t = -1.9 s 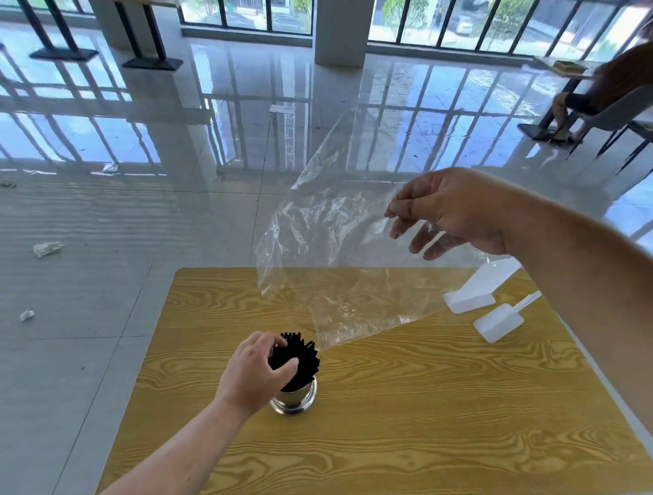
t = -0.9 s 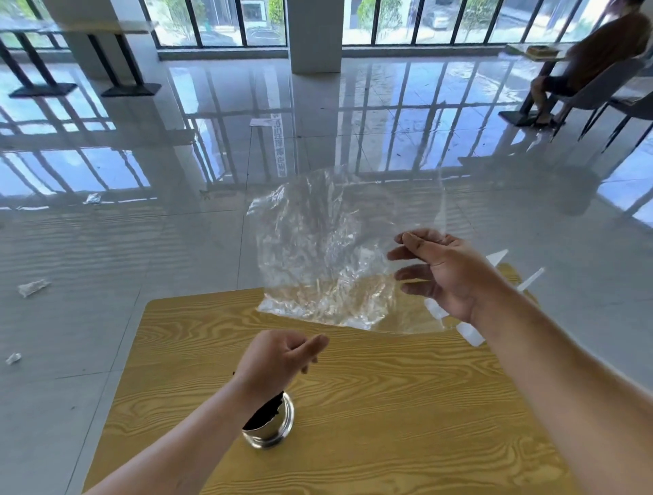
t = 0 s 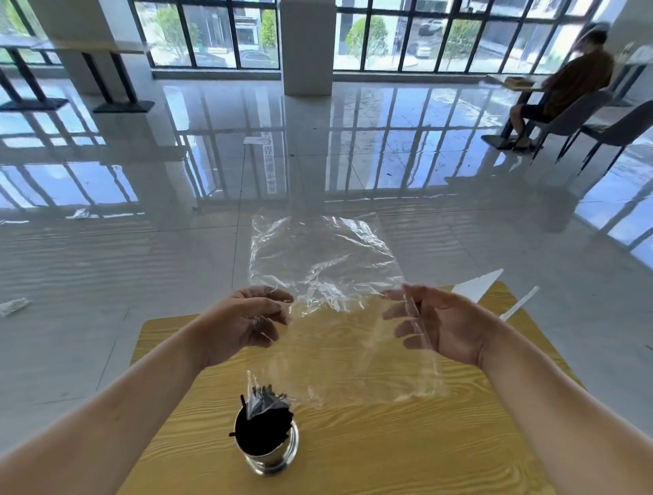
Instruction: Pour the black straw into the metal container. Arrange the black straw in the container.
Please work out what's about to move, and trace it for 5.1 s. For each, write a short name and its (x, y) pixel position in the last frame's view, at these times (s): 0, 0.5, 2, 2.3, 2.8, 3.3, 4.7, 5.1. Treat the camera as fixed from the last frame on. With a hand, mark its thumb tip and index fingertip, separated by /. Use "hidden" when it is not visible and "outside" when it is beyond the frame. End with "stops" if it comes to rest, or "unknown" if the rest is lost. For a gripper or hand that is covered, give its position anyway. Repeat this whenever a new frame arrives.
clear plastic bag: (339, 308) (306, 321) (400, 375) (402, 388) (403, 394) stops
left hand: (281, 308)/(291, 301) (237, 302)/(247, 292) (378, 395)/(363, 351) (367, 421)/(360, 366) (366, 417)/(364, 395) (258, 410)/(236, 377) (258, 387)/(252, 397) (259, 387)/(245, 403)
right hand: (399, 289)/(378, 299) (375, 317)/(357, 305) (424, 405)/(419, 373) (418, 426)/(412, 394) (380, 422)/(380, 392) (282, 456)/(300, 390) (272, 403)/(274, 382) (245, 419)/(258, 397)

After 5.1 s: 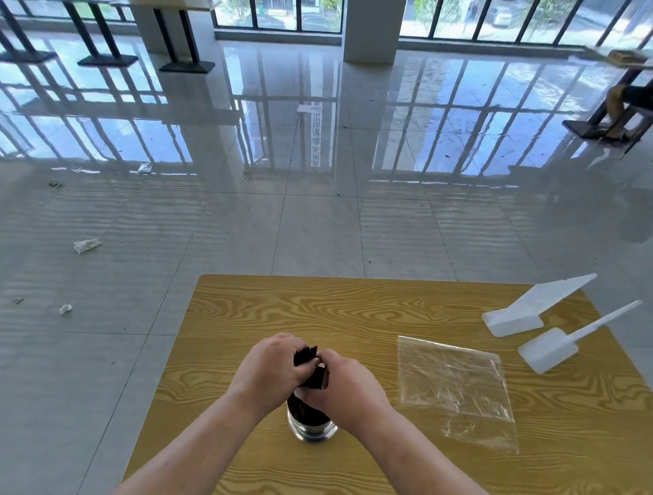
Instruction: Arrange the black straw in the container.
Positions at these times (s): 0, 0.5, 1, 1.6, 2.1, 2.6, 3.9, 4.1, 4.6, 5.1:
bunch of black straws: (311, 369) (315, 364) (332, 361) (357, 331) (302, 335) (304, 374) hidden hidden hidden hidden
bunch of black straws: hidden hidden hidden hidden hidden hidden (339, 371) (348, 362) (382, 344) (347, 315)
left hand: (315, 359)/(300, 371) (322, 353)/(301, 362) (336, 367)/(321, 353) (320, 335)/(333, 360) (278, 306)/(292, 326) (315, 351)/(303, 369) (318, 386)/(310, 350) (310, 383)/(305, 349) (297, 371)/(302, 350) (341, 334)/(340, 338)
right hand: (299, 388)/(312, 368) (312, 378)/(316, 378) (320, 365)/(325, 374) (361, 323)/(356, 337) (351, 340)/(342, 345) (356, 363)/(353, 360) (341, 361)/(341, 363) (360, 345)/(361, 349) (417, 327)/(414, 325) (392, 319)/(394, 318)

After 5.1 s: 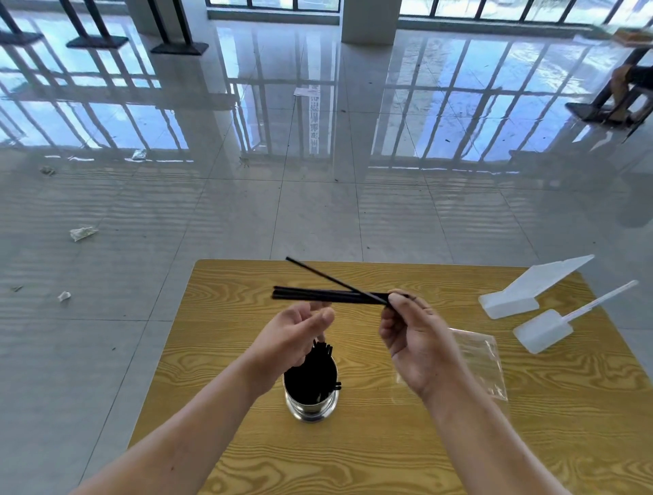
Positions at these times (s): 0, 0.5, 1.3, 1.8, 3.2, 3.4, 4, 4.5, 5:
bunch of black straws: (342, 296) (300, 332) hidden hidden hidden hidden hidden hidden hidden
bunch of black straws: hidden hidden (295, 359) (298, 346) (327, 282) (349, 303) (324, 350) hidden hidden
left hand: (334, 313)/(334, 319) (315, 309)/(303, 335) (301, 352)/(298, 350) (302, 334)/(301, 335) (284, 260)/(284, 266) (299, 305)/(301, 306) (292, 334)/(287, 326) (309, 356)/(309, 340) (306, 346)/(298, 354)
right hand: (386, 300)/(389, 298) (358, 329)/(358, 325) (319, 357)/(319, 350) (321, 356)/(318, 352) (321, 324)/(311, 322) (358, 280)/(333, 293) (305, 349)/(319, 358) (318, 356)/(320, 346) (321, 358)/(318, 350)

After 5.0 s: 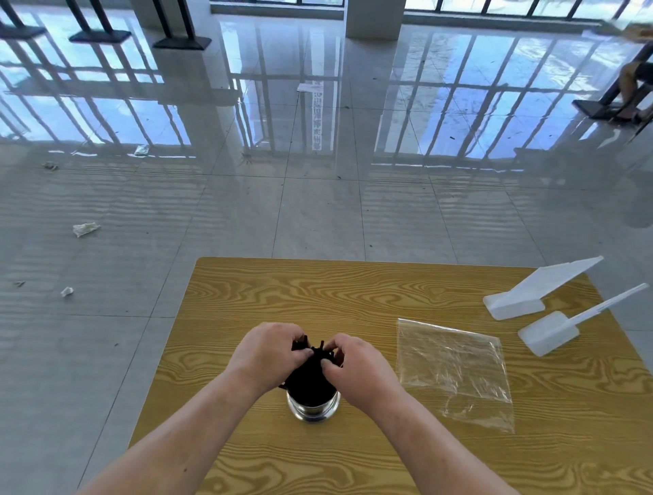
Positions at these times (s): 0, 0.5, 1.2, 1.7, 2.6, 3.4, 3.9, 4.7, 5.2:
bunch of black straws: (301, 352) (297, 324) (362, 310) (322, 367) hidden hidden hidden hidden hidden
bunch of black straws: hidden hidden hidden hidden hidden (308, 358) (309, 355) (300, 301) (357, 306)
left hand: (309, 347)/(301, 355) (306, 307)/(287, 313) (314, 322)/(314, 322) (308, 399)/(284, 329) (313, 363)/(311, 362) (318, 352)/(308, 356) (313, 345)/(298, 355) (296, 271)/(292, 271) (309, 298)/(319, 303)
right hand: (324, 359)/(321, 352) (339, 340)/(337, 337) (365, 288)/(343, 306) (317, 359)/(321, 354) (321, 360)/(320, 357) (332, 360)/(329, 346) (334, 366)/(330, 349) (350, 347)/(345, 353) (372, 278)/(343, 291)

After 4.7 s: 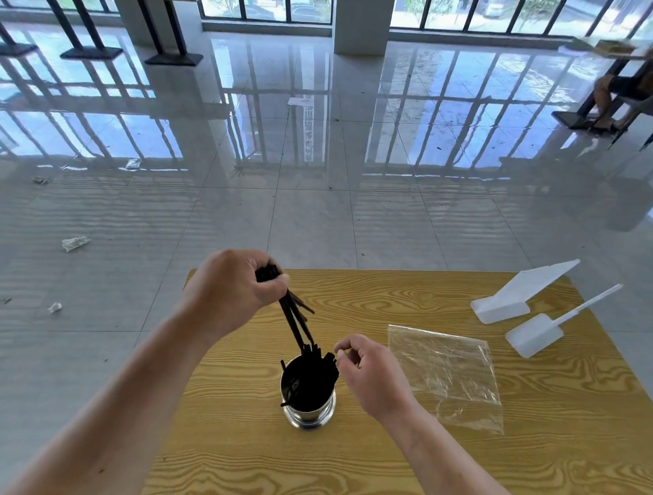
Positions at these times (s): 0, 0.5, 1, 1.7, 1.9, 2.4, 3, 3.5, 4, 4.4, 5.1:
bunch of black straws: (289, 308) (344, 311) (335, 338) hidden hidden hidden hidden hidden hidden hidden hidden
bunch of black straws: hidden hidden hidden hidden hidden (302, 365) (294, 353) (286, 327) (293, 303) (339, 321) (317, 384)
left hand: (284, 279)/(281, 279) (298, 305)/(308, 310) (289, 355)/(287, 341) (301, 423)/(289, 350) (313, 393)/(293, 341) (308, 365)/(304, 370) (301, 343)/(297, 350) (286, 297)/(279, 310) (256, 287)/(265, 296) (308, 350)/(308, 350) (323, 334)/(329, 351)
right hand: (339, 353)/(335, 359) (358, 284)/(331, 297) (336, 311)/(325, 328) (314, 365)/(319, 348) (318, 371)/(333, 342) (321, 366)/(318, 365) (331, 363)/(327, 356) (334, 356)/(330, 356) (307, 326)/(305, 336) (334, 303)/(321, 313) (297, 354)/(281, 376)

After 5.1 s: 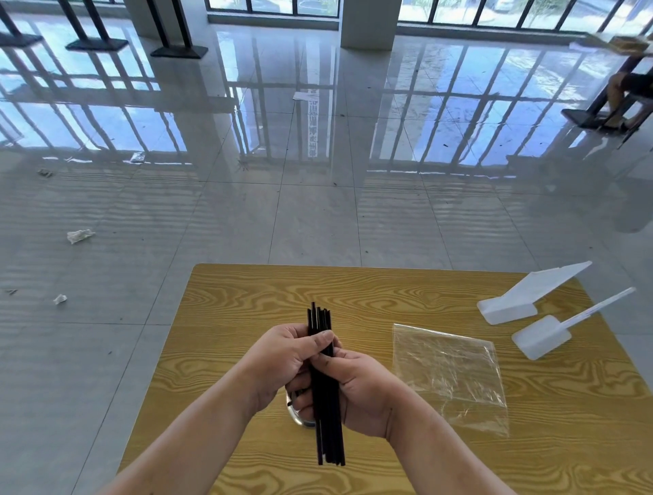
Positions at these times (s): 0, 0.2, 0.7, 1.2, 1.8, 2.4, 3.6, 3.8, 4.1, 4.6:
bunch of black straws: (324, 384) (323, 371) (323, 352) (325, 344) (327, 347) (347, 351) (331, 357) (328, 362) (333, 375) (370, 313)
single black straw: hidden hidden hidden hidden (314, 326) (276, 262) hidden hidden hidden hidden
single black straw: hidden hidden hidden hidden hidden hidden hidden hidden (290, 281) (363, 304)
left hand: (330, 334)/(336, 350) (326, 324)/(332, 341) (331, 309)/(337, 322) (328, 301)/(333, 315) (314, 289)/(318, 295) (255, 248)/(262, 253) (331, 301)/(325, 306) (327, 304)/(327, 312) (274, 258)/(275, 261) (341, 343)/(331, 334)
right hand: (305, 353)/(288, 375) (303, 352)/(289, 369) (304, 339)/(288, 354) (311, 330)/(293, 337) (311, 338)/(294, 349) (331, 341)/(316, 348) (312, 344)/(302, 355) (307, 349)/(298, 362) (315, 363)/(310, 373) (357, 282)/(347, 302)

